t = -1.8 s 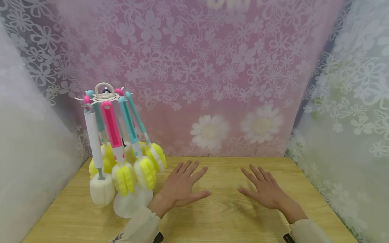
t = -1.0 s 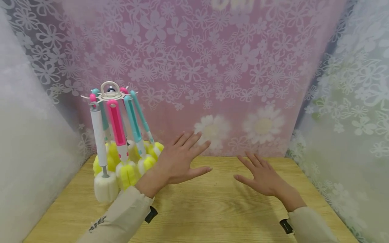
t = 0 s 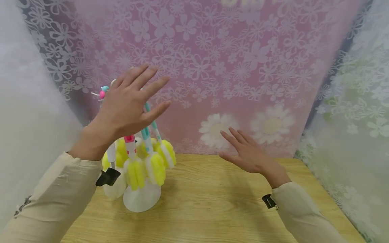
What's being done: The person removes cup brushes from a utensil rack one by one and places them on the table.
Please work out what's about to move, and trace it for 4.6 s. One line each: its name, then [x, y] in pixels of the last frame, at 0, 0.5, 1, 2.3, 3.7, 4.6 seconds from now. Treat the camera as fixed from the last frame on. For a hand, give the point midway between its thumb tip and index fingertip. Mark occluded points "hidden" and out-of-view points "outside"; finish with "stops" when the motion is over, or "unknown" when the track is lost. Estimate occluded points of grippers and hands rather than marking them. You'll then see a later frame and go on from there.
teal-handled yellow sponge brush: [148, 144] [148, 144] [148, 144] [150, 139] [187, 130] [205, 165]
teal-handled yellow sponge brush: [157, 133] [157, 133] [157, 133] [157, 133] [164, 128] [156, 131]
left hand: [172, 93] [137, 89] [133, 98] [133, 96] stops
right hand: [225, 143] [217, 145] unknown

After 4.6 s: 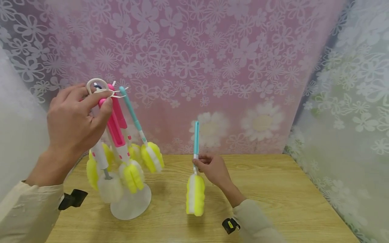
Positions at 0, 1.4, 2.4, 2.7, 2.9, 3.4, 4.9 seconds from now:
teal-handled yellow sponge brush: [196, 167] [184, 201] [180, 201] stops
teal-handled yellow sponge brush: [142, 134] [142, 134] [142, 134] [142, 134] [142, 135] [143, 139] [141, 146]
right hand: [198, 160] [187, 194] [189, 188] [190, 176] [188, 169] [174, 142] [141, 140]

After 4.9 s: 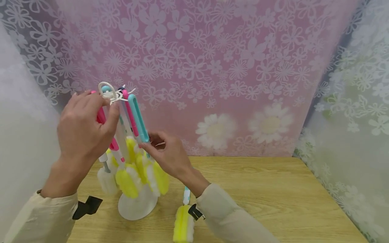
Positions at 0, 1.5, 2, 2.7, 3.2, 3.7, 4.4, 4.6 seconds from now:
teal-handled yellow sponge brush: [148, 148] [208, 194] [207, 200] [207, 202] stops
right hand: [147, 141] [210, 178] [209, 186] [209, 190] [208, 190] [208, 190] [213, 169] [204, 162]

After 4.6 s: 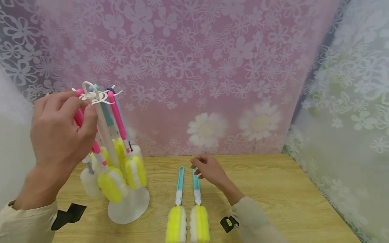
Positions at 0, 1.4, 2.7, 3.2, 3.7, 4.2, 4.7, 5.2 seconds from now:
pink-handled yellow sponge brush: [126, 144] [122, 149] [165, 137] [210, 136] [225, 165] [221, 195] [219, 201] [218, 202]
right hand: [196, 162] [124, 149] [168, 136] [214, 131] [229, 157] [221, 186] [221, 195] [220, 194]

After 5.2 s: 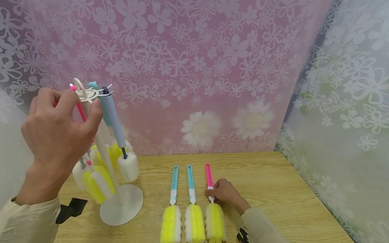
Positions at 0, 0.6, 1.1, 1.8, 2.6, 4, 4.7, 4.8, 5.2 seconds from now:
blue-handled white sponge brush: [120, 140] [120, 140] [120, 140] [120, 144] [117, 148] [118, 150] [135, 143] [144, 142] [198, 135]
left hand: [89, 108] [89, 108] [89, 108] [83, 104] [75, 103] [93, 99] [92, 101] stops
right hand: [214, 192] [212, 192] [213, 187] [208, 159] [159, 146] [120, 147] [137, 141] [145, 139] [201, 132]

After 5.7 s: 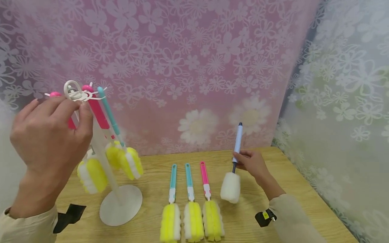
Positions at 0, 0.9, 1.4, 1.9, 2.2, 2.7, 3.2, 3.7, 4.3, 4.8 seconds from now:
blue-handled white sponge brush: [235, 162] [226, 194] stops
right hand: [238, 152] [227, 187] [227, 188] [226, 188] [227, 188] [227, 189] [232, 182] [225, 164] [201, 157] [142, 148]

